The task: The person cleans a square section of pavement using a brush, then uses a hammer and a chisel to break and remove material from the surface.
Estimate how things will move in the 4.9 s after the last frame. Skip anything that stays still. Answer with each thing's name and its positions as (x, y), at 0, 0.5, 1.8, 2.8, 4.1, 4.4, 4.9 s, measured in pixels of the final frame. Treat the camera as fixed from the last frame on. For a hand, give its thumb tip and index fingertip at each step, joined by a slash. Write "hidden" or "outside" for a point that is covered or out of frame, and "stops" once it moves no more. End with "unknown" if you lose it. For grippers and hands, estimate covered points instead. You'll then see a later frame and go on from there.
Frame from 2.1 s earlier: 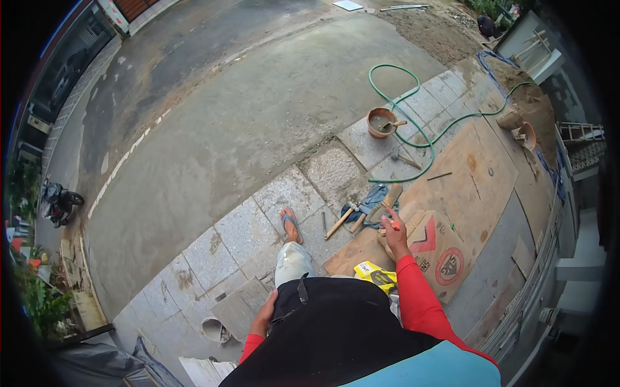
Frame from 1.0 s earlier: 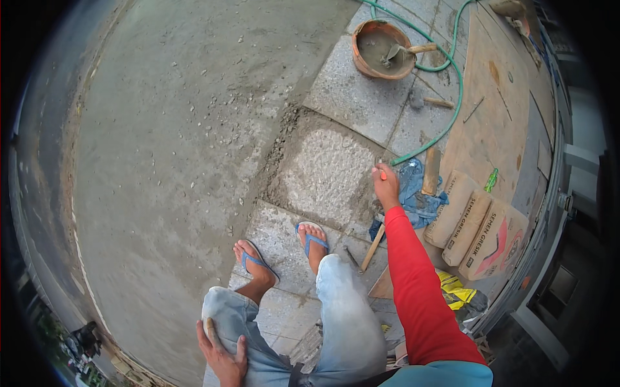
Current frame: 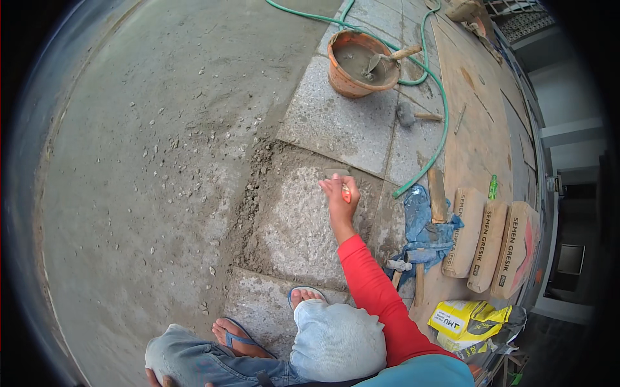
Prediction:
paintbrush with orange-tipped handle: (344, 190) (290, 165) (276, 158) (266, 237) (270, 298) (259, 311) (306, 277)
left hand: (206, 385)/(198, 382) outside outside outside outside outside outside
right hand: (341, 172)/(337, 176) (284, 158)/(283, 168) (270, 159)/(266, 161) (266, 240)/(264, 242) (277, 301)/(273, 299) (269, 312)/(264, 314) (314, 285)/(311, 283)

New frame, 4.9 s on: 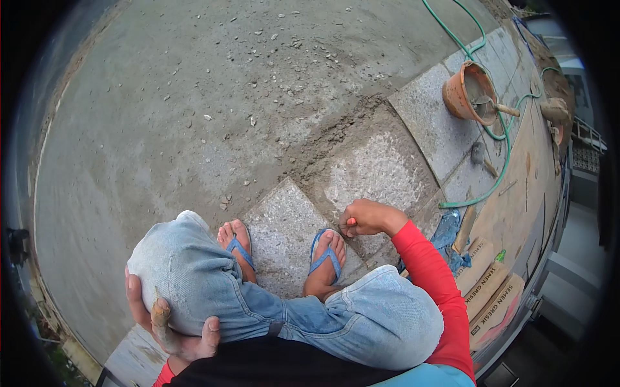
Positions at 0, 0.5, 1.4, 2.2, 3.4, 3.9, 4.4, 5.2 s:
paintbrush with orange-tipped handle: (350, 223) (382, 245) (366, 220) (345, 205) (318, 155) (343, 210) (374, 172) (388, 191)
left hand: (209, 320)/(159, 295) (209, 308)/(173, 273) (202, 321)/(156, 286) unknown
right hand: (353, 235)/(350, 231) (372, 247)/(376, 246) (371, 249)/(369, 242) (349, 228)/(347, 219) (322, 176)/(319, 170) (348, 206)/(344, 202) (378, 188)/(377, 182) (394, 205)/(392, 201)

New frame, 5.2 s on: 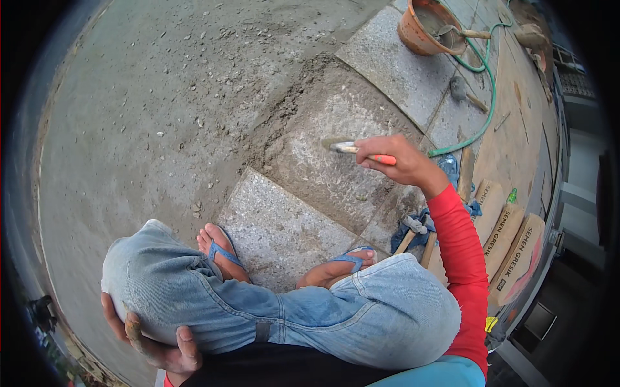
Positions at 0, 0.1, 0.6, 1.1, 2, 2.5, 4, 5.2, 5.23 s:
paintbrush with orange-tipped handle: (355, 151) (355, 214) (385, 182) (391, 183) (403, 141) (424, 116) (365, 114) (295, 161) (294, 148)
right hand: (366, 165)/(363, 161) (372, 214)/(365, 213) (389, 198)/(385, 196) (408, 193)/(400, 192) (405, 135)/(403, 134) (427, 111)/(422, 113) (336, 113)/(345, 121) (311, 141)/(308, 139) (310, 139)/(307, 137)

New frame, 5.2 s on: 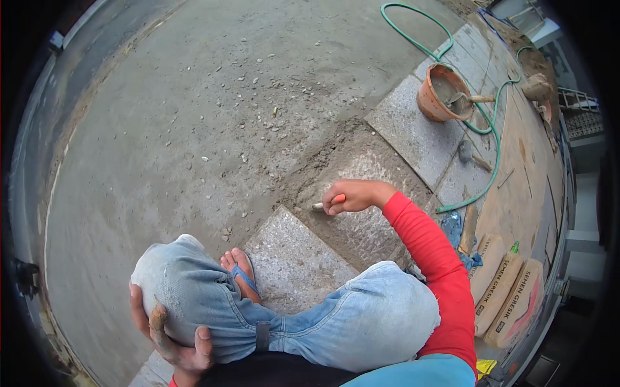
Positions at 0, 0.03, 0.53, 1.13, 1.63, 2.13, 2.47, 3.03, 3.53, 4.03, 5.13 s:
paintbrush with orange-tipped handle: (326, 203) (327, 193) (369, 131) (413, 149) (354, 134) (465, 258) (461, 261) stops
ball-peen hammer with wooden handle: (405, 293) (405, 293) (405, 293) (405, 293) (405, 293) (405, 293) (406, 288) (471, 304) (418, 252) (396, 306) (355, 276)
steel chisel: hidden hidden hidden hidden hidden hidden hidden (379, 313) (379, 313) (379, 313) (317, 235)
right hand: (340, 190)/(337, 188) (339, 188)/(337, 186) (358, 149)/(362, 147) (408, 148)/(411, 150) (354, 139)/(358, 141) (447, 267)/(455, 261) (395, 298)/(401, 300) (453, 298)/(460, 298) (432, 217)/(423, 223) (388, 308)/(395, 307) (344, 282)/(353, 274)

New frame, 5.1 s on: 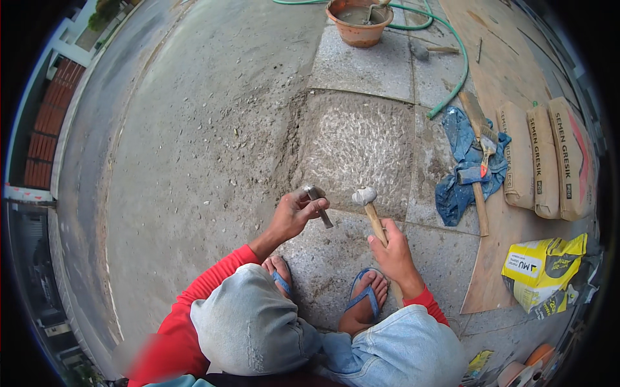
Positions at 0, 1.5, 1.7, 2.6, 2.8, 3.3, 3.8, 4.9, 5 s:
ball-peen hammer with wooden handle: (376, 223) (406, 132) (470, 158) (390, 164) (495, 166) (474, 141) (422, 150) (418, 156) (501, 152)
steel chisel: (319, 206) (308, 157) (312, 160) (308, 172) (313, 170) (307, 168) (305, 167) (315, 174) (318, 176)
left hand: (325, 199)/(326, 199) (319, 168)/(312, 162) (321, 171)/(315, 163) (320, 179)/(315, 173) (322, 181)/(317, 175) (318, 179)/(313, 171) (316, 178)/(310, 171) (326, 185)/(318, 178) (328, 187)/(320, 180)
right hand: (370, 236)/(376, 224) (390, 175)/(390, 186) (398, 186)/(391, 185) (386, 194)/(387, 205) (420, 196)/(405, 202) (421, 191)/(409, 204) (410, 190)/(403, 204) (409, 196)/(404, 205) (462, 198)/(438, 205)

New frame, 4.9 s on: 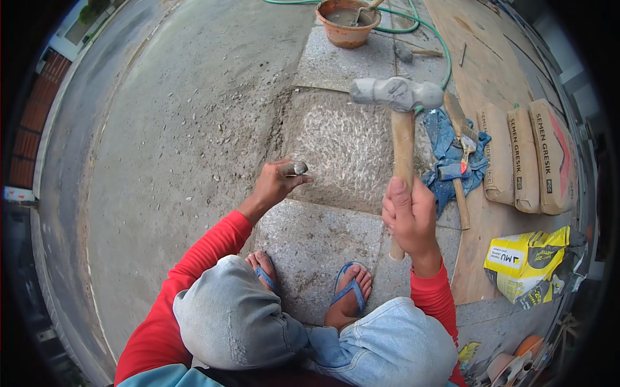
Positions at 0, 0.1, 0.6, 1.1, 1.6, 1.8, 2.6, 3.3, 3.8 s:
ball-peen hammer with wooden handle: (403, 147) (482, 139) (410, 153) (381, 171) (365, 194) (488, 154) (350, 199) (371, 201) (362, 210)
steel chisel: (298, 169) (301, 171) (301, 167) (296, 169) (300, 170) (312, 176) (308, 180) (317, 180) (319, 184)
left hand: (310, 180)/(302, 173) (312, 182)/(304, 175) (311, 180)/(306, 172) (308, 181)/(301, 174) (315, 178)/(306, 173) (321, 186)/(315, 178) (326, 189)/(320, 182) (332, 189)/(324, 182) (334, 194)/(326, 187)
right hand: (394, 185)/(389, 195) (446, 183)/(422, 192) (402, 185)/(390, 206) (382, 193)/(379, 213) (362, 210)/(367, 221) (457, 197)/(432, 212) (361, 214)/(371, 217) (373, 221)/(377, 232) (368, 226)/(380, 238)

